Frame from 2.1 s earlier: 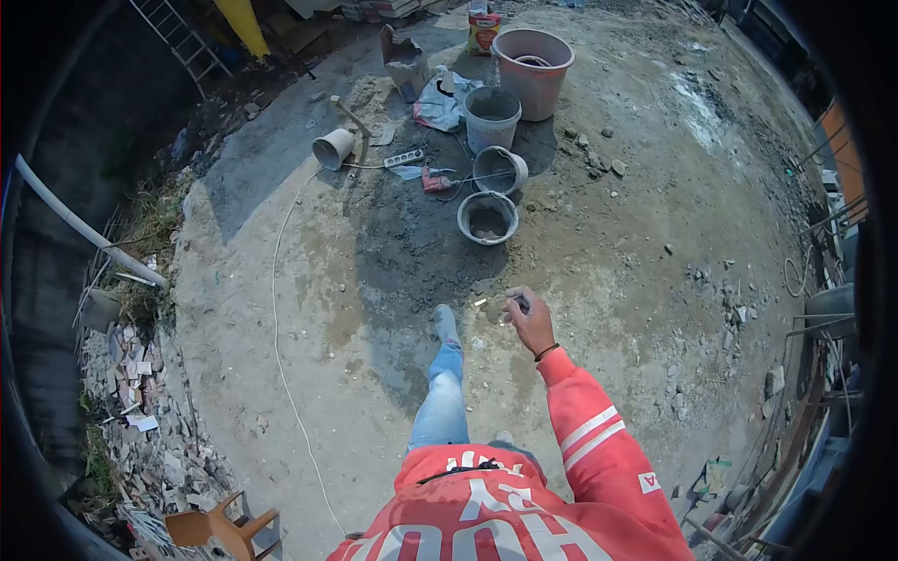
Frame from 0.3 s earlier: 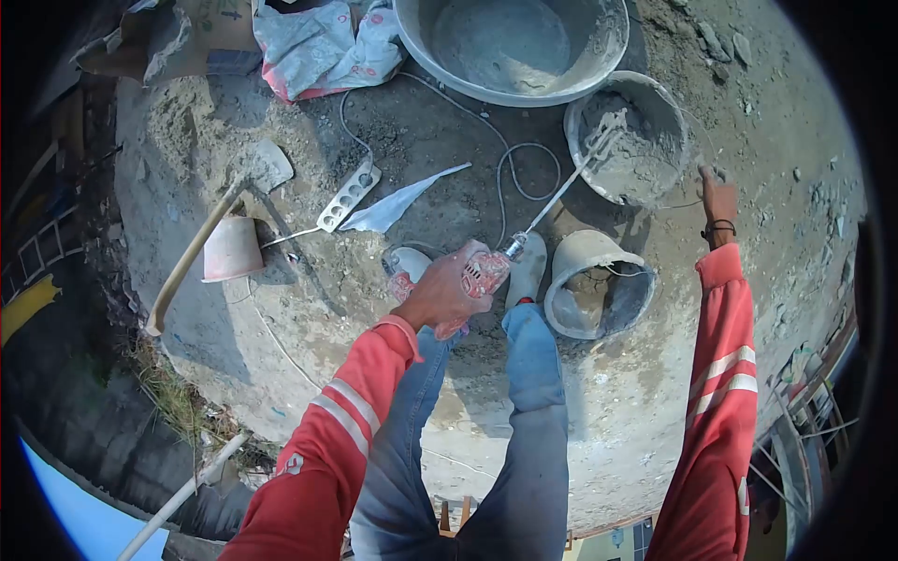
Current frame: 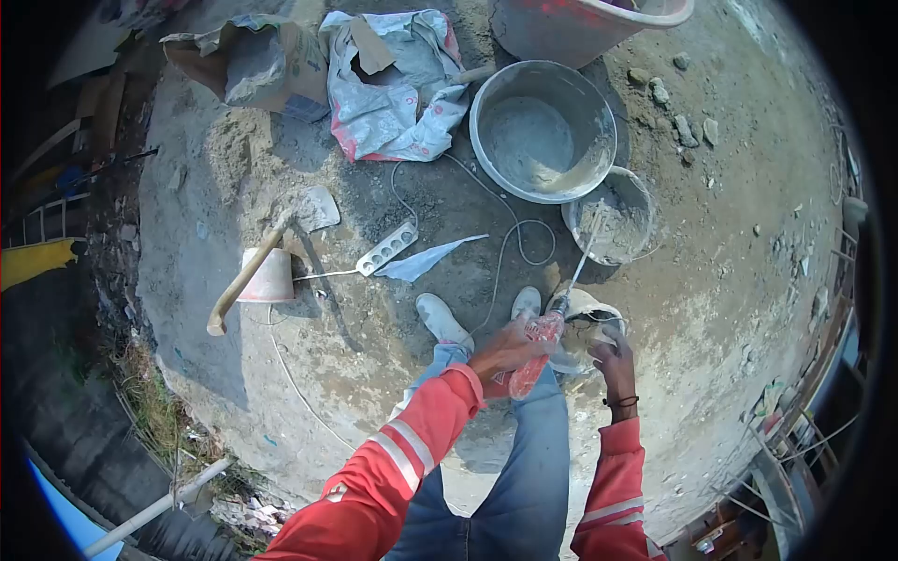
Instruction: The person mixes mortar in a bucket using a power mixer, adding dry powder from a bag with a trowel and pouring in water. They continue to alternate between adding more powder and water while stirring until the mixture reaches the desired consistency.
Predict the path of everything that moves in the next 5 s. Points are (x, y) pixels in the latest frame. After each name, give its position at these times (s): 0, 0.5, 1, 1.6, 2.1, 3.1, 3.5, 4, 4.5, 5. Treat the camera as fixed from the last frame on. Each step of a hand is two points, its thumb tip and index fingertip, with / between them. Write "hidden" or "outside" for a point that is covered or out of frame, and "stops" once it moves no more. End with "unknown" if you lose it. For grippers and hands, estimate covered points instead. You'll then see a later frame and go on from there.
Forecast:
red power drill mixer: (540, 341) (629, 293) (664, 266) (669, 252) (675, 254) (548, 214) (486, 216) (527, 220) (546, 267) (472, 245)
left hand: (550, 351)/(532, 315) (640, 258)/(642, 275) (676, 236)/(674, 244) (684, 219)/(677, 228) (687, 226)/(681, 235) (529, 203)/(509, 212) (277, 166)/(283, 164) (517, 190)/(493, 200) (561, 279)/(538, 267) (461, 270)/(455, 209)
right hand: (600, 344)/(607, 329) (627, 345)/(635, 326) (682, 294)/(686, 290) (681, 278)/(686, 279) (671, 278)/(675, 280) (571, 228)/(584, 207) (525, 216)/(544, 220) (568, 248)/(570, 282) (626, 335)/(613, 359) (621, 339)/(605, 348)

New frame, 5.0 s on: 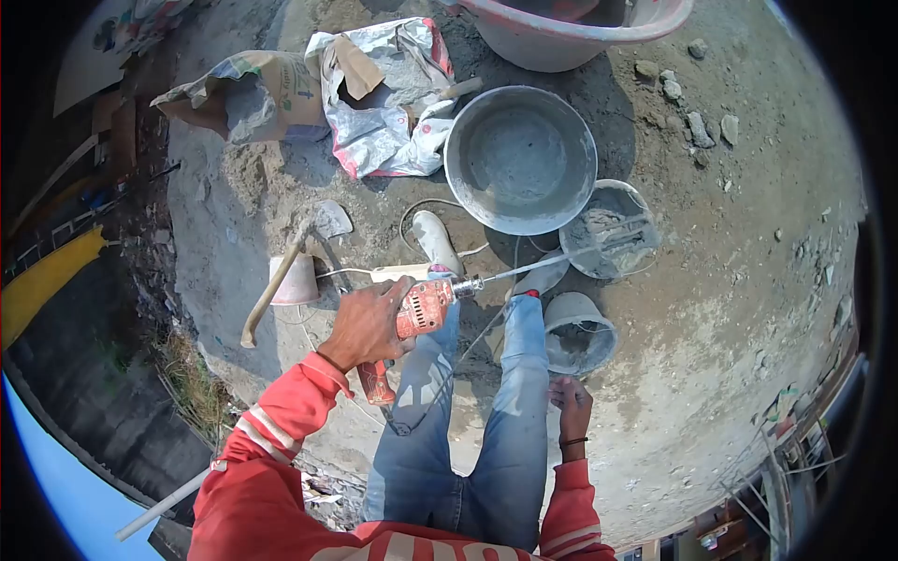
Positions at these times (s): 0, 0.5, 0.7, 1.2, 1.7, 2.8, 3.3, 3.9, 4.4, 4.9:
red power drill mixer: (422, 307) (318, 209) (334, 169) (348, 163) (346, 174) stops
small grey mortar bucket: (609, 230) (609, 230) (609, 230) (609, 230) (609, 230) (609, 230) (646, 241) (796, 313) (849, 258) hidden
wooden-handled trowel: (446, 97) (446, 97) (446, 97) (448, 98) (448, 95) (629, 246) (655, 226) (811, 317) (861, 297) hidden
left hand: (405, 337)/(401, 286) (320, 216)/(297, 205) (336, 177)/(314, 171) (347, 171)/(324, 161) (355, 254)/(333, 242) (411, 437)/(397, 416) (466, 383)/(447, 353) unknown
right hand: (570, 377)/(557, 381) (548, 387)/(545, 389) (545, 394)/(543, 397) (436, 91)/(442, 78) (424, 98)/(424, 85) (647, 287)/(658, 279) (657, 284)/(658, 286) (805, 349)/(799, 351) unknown

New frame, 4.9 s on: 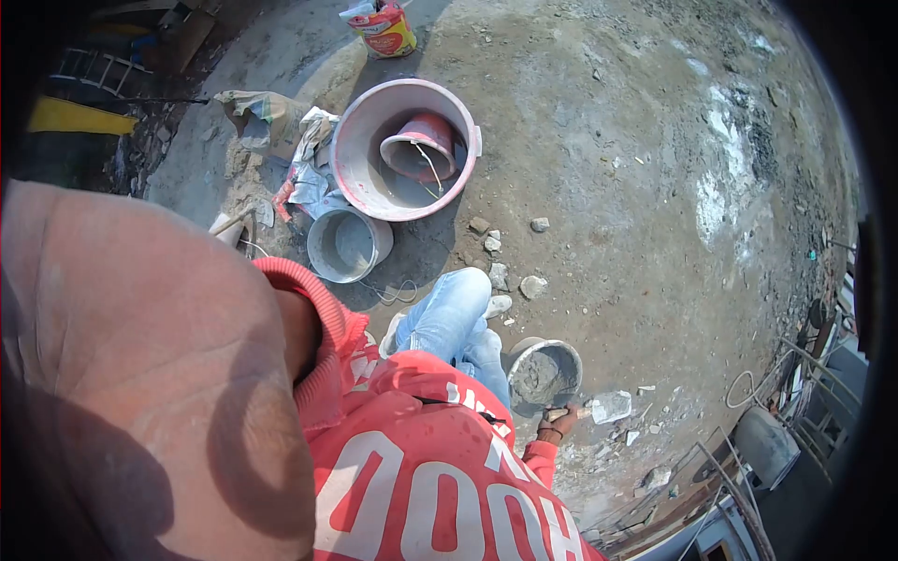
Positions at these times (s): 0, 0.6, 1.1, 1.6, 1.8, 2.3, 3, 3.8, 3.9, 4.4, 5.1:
small grey mortar bucket: (543, 374) (618, 218) (604, 69) outside outside (438, 2) stops
wooden-handled trowel: (603, 408) (669, 234) (639, 57) outside outside outside hidden hidden hidden hidden hidden
right hand: (569, 400)/(568, 401) (641, 211)/(639, 214) (623, 54)/(623, 59) outside outside outside (365, 12)/(367, 11) (386, 28)/(385, 27) (387, 28)/(386, 27) (397, 25)/(397, 26) (387, 21)/(386, 23)

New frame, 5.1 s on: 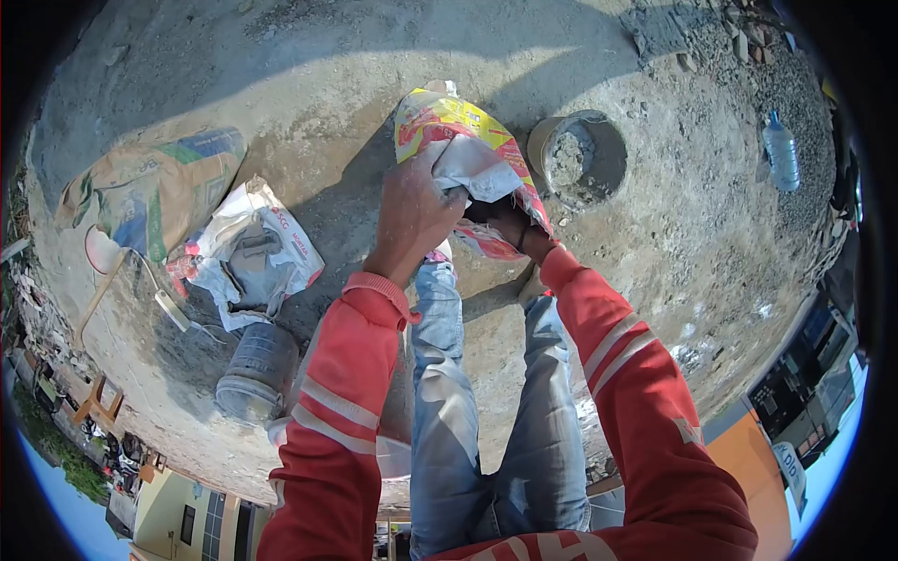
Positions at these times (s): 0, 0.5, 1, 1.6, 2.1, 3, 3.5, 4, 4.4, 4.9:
wooden-handled trowel: hidden (476, 210) (509, 230) (624, 178) (656, 228) hidden hidden hidden hidden (515, 235)
left hand: (457, 188)/(447, 144) (414, 187)/(406, 143) (419, 160)/(394, 125) (431, 220)/(355, 236) (440, 234)/(431, 244) (439, 263)/(429, 255) (448, 254)/(436, 240) (458, 259)/(449, 247) (457, 244)/(448, 240) (446, 255)/(437, 242)
right hand: (469, 210)/(463, 189) (492, 235)/(486, 215) (598, 297)/(566, 249) (635, 224)/(631, 198) (675, 318)/(680, 282) (434, 244)/(430, 226) (468, 234)/(464, 219) (472, 237)/(468, 225) (476, 222)/(472, 217) (555, 296)/(536, 247)

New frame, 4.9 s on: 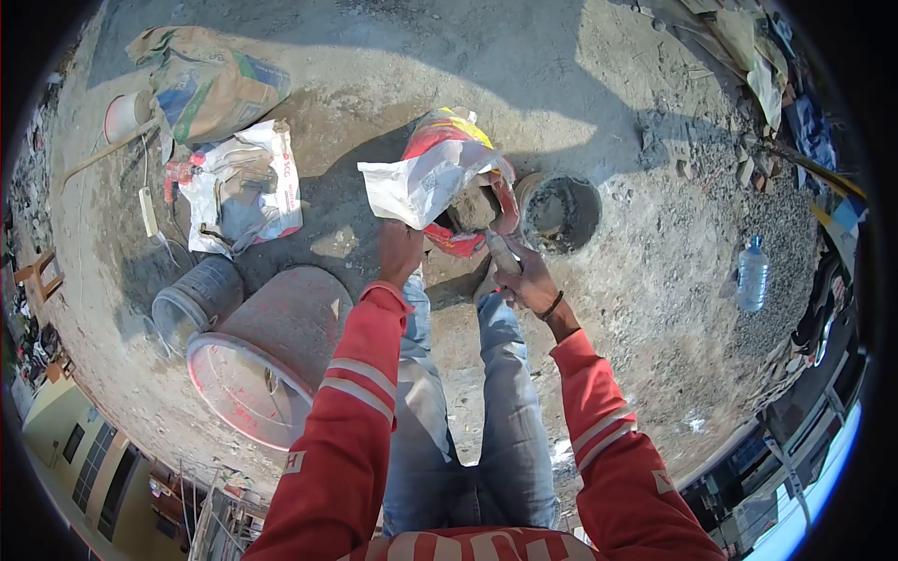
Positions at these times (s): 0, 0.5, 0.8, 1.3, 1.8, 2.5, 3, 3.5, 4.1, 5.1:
wooden-handled trowel: (480, 217) (517, 249) (592, 251) (592, 253) hidden hidden hidden hidden (491, 213) (560, 249)
right hand: (497, 276)/(494, 236) (551, 339)/(544, 293) (598, 307)/(592, 286) (601, 312)/(606, 289) (420, 206)/(424, 193) (418, 224)/(420, 217) unknown

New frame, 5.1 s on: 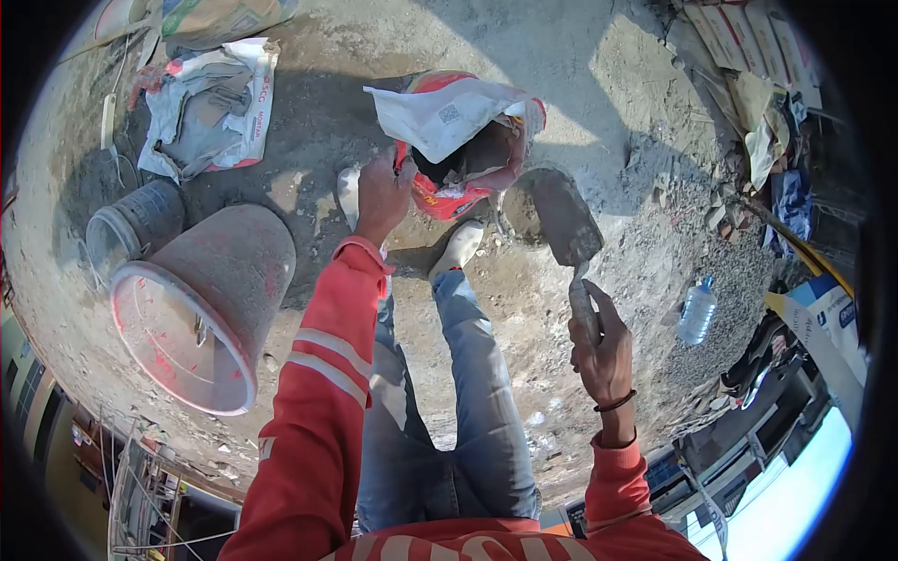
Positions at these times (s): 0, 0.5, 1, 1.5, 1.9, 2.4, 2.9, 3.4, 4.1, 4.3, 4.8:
small grey mortar bucket: (533, 208) (533, 208) (533, 208) (533, 208) (533, 208) (533, 208) (533, 208) (550, 209) (501, 234) (425, 263) (219, 225)
wooden-handled trowel: (570, 231) hidden hidden hidden hidden (517, 182) (565, 223) (560, 239) (576, 306) (575, 350) (558, 274)
red and yellow mortar powder bag: (460, 140) (431, 120) (432, 112) (442, 116) (458, 118) (444, 130) stops
left hand: (410, 159)/(403, 160) (395, 169)/(390, 166) (398, 161)/(392, 159) (411, 162)/(402, 160) (433, 162)/(433, 153) (421, 163)/(418, 155) (431, 229)/(428, 233) (534, 195)/(520, 176) (543, 283)/(526, 283) (501, 309)/(475, 309) (259, 254)/(255, 266)
right hand: (578, 320)/(587, 286) (400, 167)/(405, 154) (395, 173)/(400, 165) (413, 169)/(415, 162) (449, 151)/(448, 135) (536, 287)/(536, 236) (557, 266)/(564, 245) (556, 276)/(565, 255) (571, 352)/(575, 329) (570, 383)/(575, 369) (536, 361)/(553, 348)

